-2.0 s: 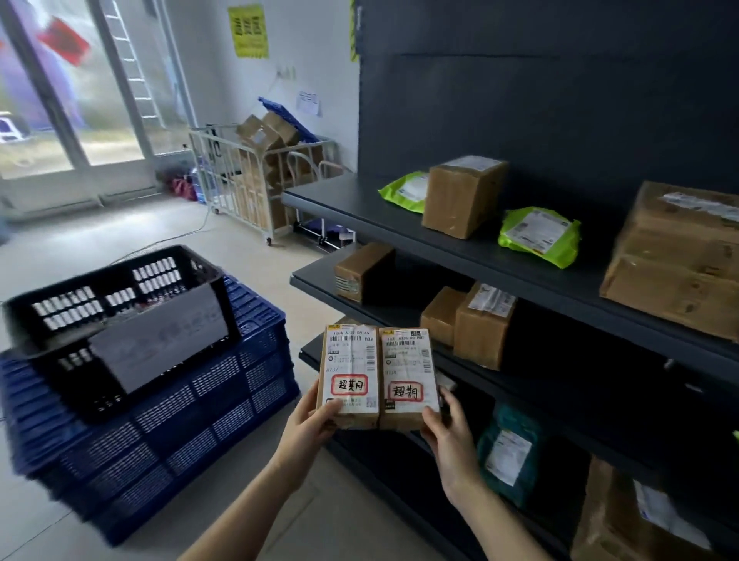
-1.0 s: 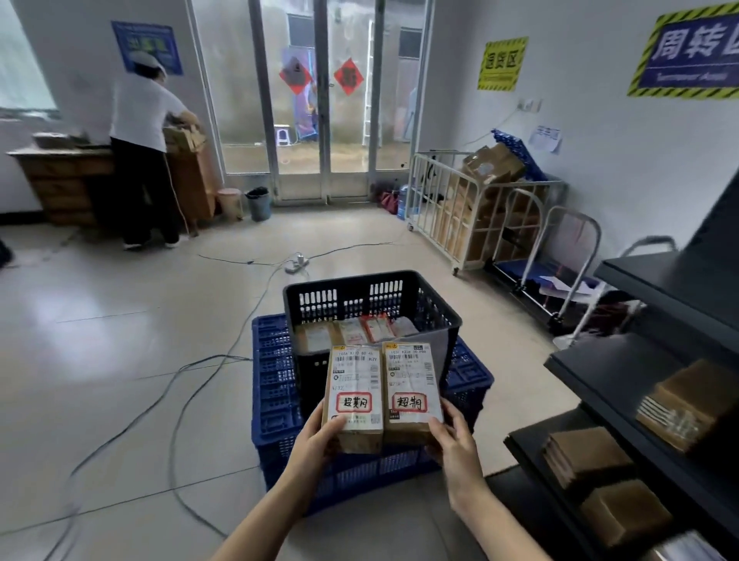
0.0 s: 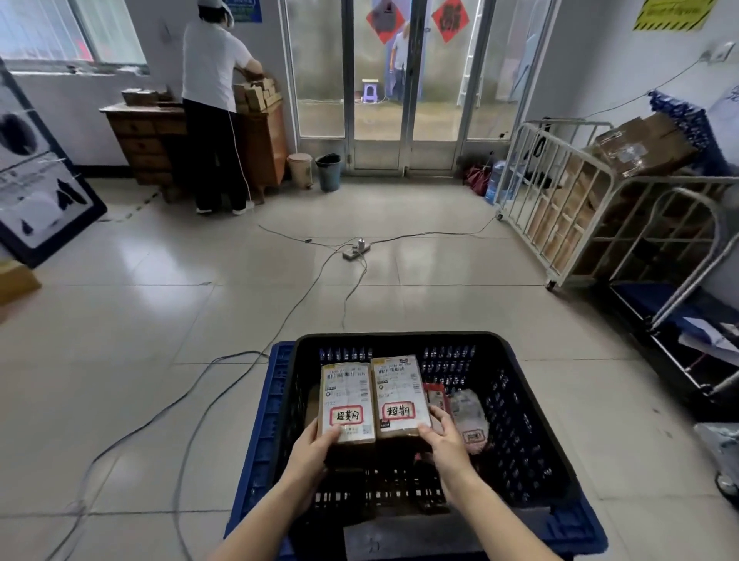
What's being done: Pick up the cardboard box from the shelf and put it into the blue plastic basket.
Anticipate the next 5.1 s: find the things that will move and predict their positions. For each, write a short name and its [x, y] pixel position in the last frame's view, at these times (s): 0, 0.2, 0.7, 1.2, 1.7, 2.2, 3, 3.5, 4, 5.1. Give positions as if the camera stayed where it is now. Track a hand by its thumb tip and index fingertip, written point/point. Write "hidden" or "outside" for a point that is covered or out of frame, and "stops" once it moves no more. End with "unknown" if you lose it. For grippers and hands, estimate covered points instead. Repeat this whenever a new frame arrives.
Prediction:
small cardboard box with red-bordered sticker: [348, 405] [333, 399] [341, 396] [343, 396] [345, 391] [345, 391] [345, 391] [345, 391] hidden hidden
small cardboard box with red-bordered sticker: [400, 397] [377, 390] [382, 403] [387, 402] [387, 403] [387, 403] [387, 403] [387, 403] hidden hidden
left hand: [339, 430]/[339, 417] [329, 413]/[327, 406] [333, 401]/[329, 393] [335, 397]/[322, 384] [353, 414]/[335, 381] [399, 497]/[380, 445] outside outside unknown
right hand: [419, 427]/[421, 407] [394, 413]/[398, 397] [396, 420]/[401, 405] [396, 409]/[403, 398] [408, 425]/[420, 393] [462, 501]/[476, 451] outside outside unknown

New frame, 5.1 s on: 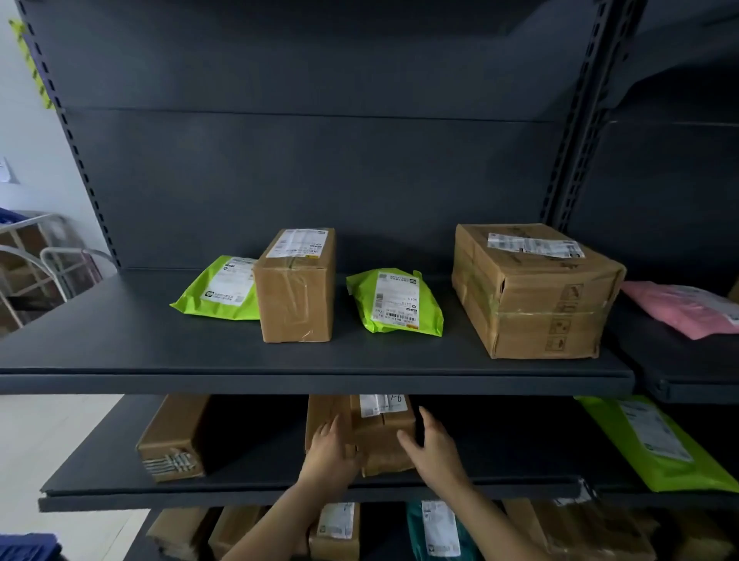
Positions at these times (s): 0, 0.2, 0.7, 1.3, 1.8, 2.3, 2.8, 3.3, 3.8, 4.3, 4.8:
tall cardboard box with white label: [383, 431] [391, 435] [479, 460] [471, 453] [449, 446] [395, 448] [391, 446] [408, 429] stops
small brown box with red-bordered sticker: [327, 419] [327, 419] [327, 419] [331, 422] [338, 427] [317, 456] [321, 438] [323, 446] [328, 458] [290, 475] [277, 454]
long cardboard box with blue-bordered sticker: [174, 437] [174, 437] [174, 437] [174, 437] [174, 437] [174, 437] [174, 437] [174, 437] [174, 437] [174, 437] [179, 423]
left hand: [364, 448]/[342, 408] [380, 457]/[360, 413] [467, 526]/[454, 480] [364, 448]/[343, 425] [361, 447]/[334, 421] [294, 468]/[301, 474] [347, 462]/[302, 427] [300, 462]/[305, 467] [302, 488]/[309, 487] [242, 504]/[233, 500] [210, 431]/[169, 407]
right hand: [398, 427]/[420, 399] [396, 430]/[423, 406] [483, 503]/[505, 472] [450, 500]/[507, 453] [428, 488]/[480, 436] [374, 490]/[423, 433] [366, 489]/[418, 431] [383, 441]/[421, 401] [365, 502]/[377, 468] [294, 504]/[313, 479] [272, 475]/[289, 459]

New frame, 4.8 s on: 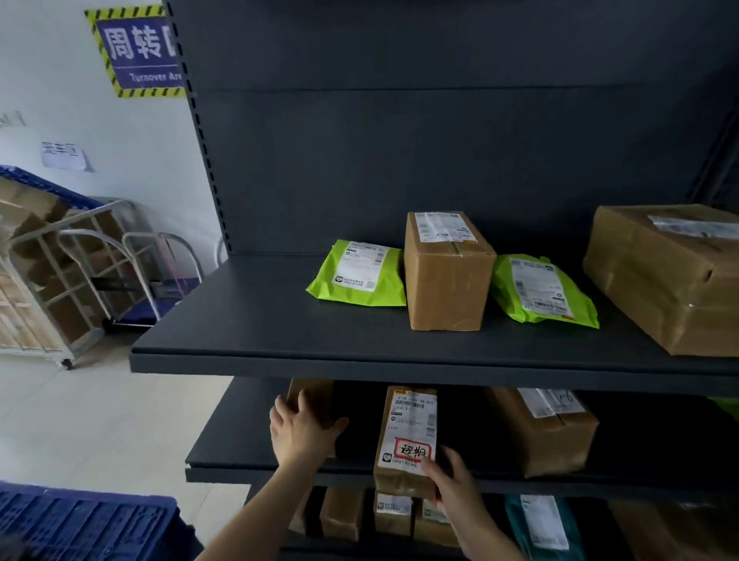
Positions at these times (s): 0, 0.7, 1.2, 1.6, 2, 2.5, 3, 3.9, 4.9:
small brown box with red-bordered sticker: [408, 440] [346, 447] [343, 443] [343, 440] [325, 452] [324, 456] [321, 492] outside outside
long cardboard box with blue-bordered sticker: [311, 405] [271, 438] [260, 424] [278, 431] [266, 448] [264, 450] [248, 502] outside outside
left hand: [343, 414]/[298, 389] [247, 454]/[248, 456] [294, 458]/[256, 421] [260, 448]/[260, 439] [250, 463]/[258, 450] [248, 466]/[251, 449] [225, 532]/[231, 504] outside outside
right hand: [419, 462]/[426, 446] [357, 463]/[366, 449] [353, 460]/[364, 445] [354, 458]/[364, 442] [337, 473]/[344, 455] [334, 476]/[344, 455] [337, 523]/[342, 489] outside outside

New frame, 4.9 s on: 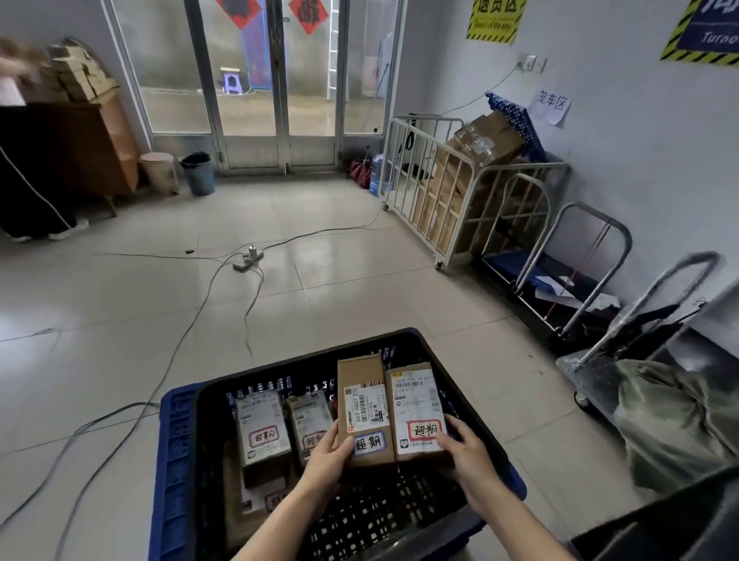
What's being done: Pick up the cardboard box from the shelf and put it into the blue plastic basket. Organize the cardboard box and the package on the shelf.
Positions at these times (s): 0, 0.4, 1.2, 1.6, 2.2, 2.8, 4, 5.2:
small brown box with red-bordered sticker: [417, 411] [401, 402] [398, 408] [399, 407] [399, 407] [399, 407] hidden hidden
left hand: [356, 441]/[349, 419] [360, 434]/[342, 422] [357, 426]/[340, 414] [359, 425]/[336, 404] [380, 481]/[371, 438] outside outside outside
right hand: [435, 435]/[437, 415] [417, 423]/[419, 412] [414, 424]/[420, 416] [409, 431]/[416, 409] [434, 485]/[451, 448] outside outside outside

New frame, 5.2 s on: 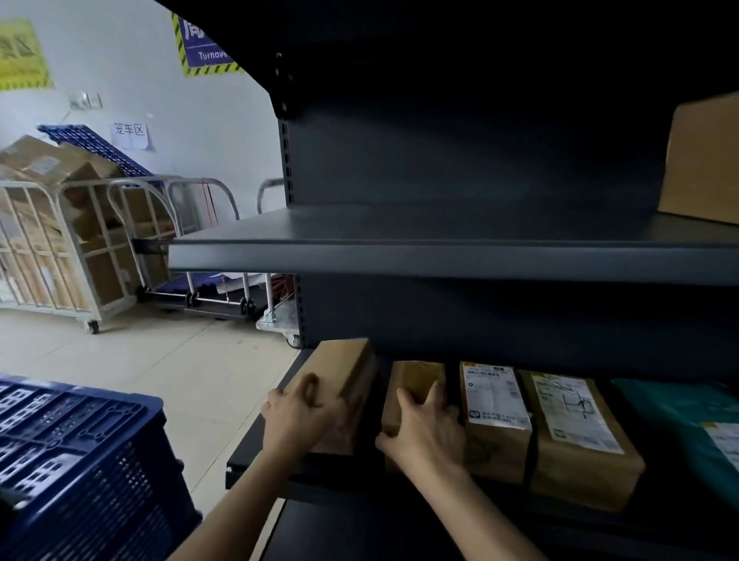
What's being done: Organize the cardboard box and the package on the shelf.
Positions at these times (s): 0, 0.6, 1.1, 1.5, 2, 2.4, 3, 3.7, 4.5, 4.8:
cardboard box with red-printed tape and blue sticker: [334, 391] [318, 412] [320, 404] [315, 415] [316, 412] [305, 418] [245, 458] [252, 439] [368, 366] [448, 388]
small cardboard box with white label: [413, 399] [382, 413] [384, 399] [380, 422] stops
small cardboard box with white label: [494, 419] [494, 419] [494, 419] [494, 419] [494, 419] [494, 419] [494, 419] [494, 419] [497, 431] [551, 465]
left hand: [345, 402]/[319, 382] [290, 399]/[290, 404] [320, 404]/[298, 385] [283, 413]/[297, 417] [289, 407]/[285, 398] [282, 440]/[279, 415] [206, 420]/[186, 408] [230, 463]/[194, 450] [339, 386]/[341, 369] [428, 401]/[412, 375]
right hand: [375, 434]/[397, 387] [369, 442]/[373, 399] [397, 415]/[418, 397] [396, 421]/[405, 416] [417, 420]/[436, 404] [301, 458]/[313, 407] [242, 531]/[249, 464] [275, 454]/[299, 399] [465, 397]/[480, 372] [546, 418]/[587, 402]

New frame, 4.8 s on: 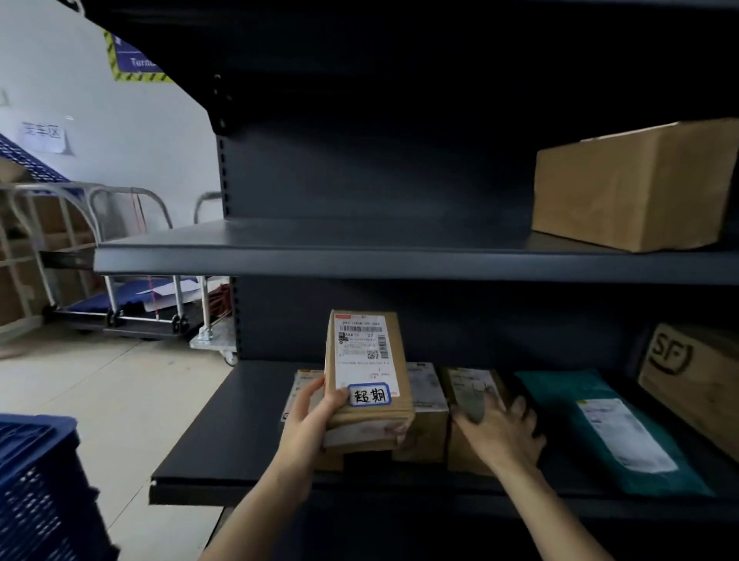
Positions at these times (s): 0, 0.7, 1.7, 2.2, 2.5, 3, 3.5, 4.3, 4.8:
cardboard box with red-printed tape and blue sticker: [366, 378] [328, 370] [280, 379] [436, 393] [539, 435] [573, 417] [650, 409] hidden hidden
small cardboard box with white label: [425, 409] [425, 409] [360, 412] stops
cardboard box with handwritten label: [476, 414] [442, 414] [460, 416] stops
teal plastic mailer package: [612, 430] [612, 430] [612, 430] [612, 430] [612, 430] [586, 429] [608, 405] stops
left hand: [345, 387]/[337, 371] [316, 377]/[307, 364] [253, 397]/[268, 384] [406, 408]/[410, 390] [517, 451]/[504, 424] [571, 433]/[532, 407] [661, 415]/[598, 418] unknown
right hand: [453, 403]/[487, 388] [413, 422]/[442, 397] [344, 434]/[357, 385] [504, 464]/[522, 421] [615, 479]/[634, 443] [586, 467]/[582, 430] [725, 454]/[689, 414] unknown

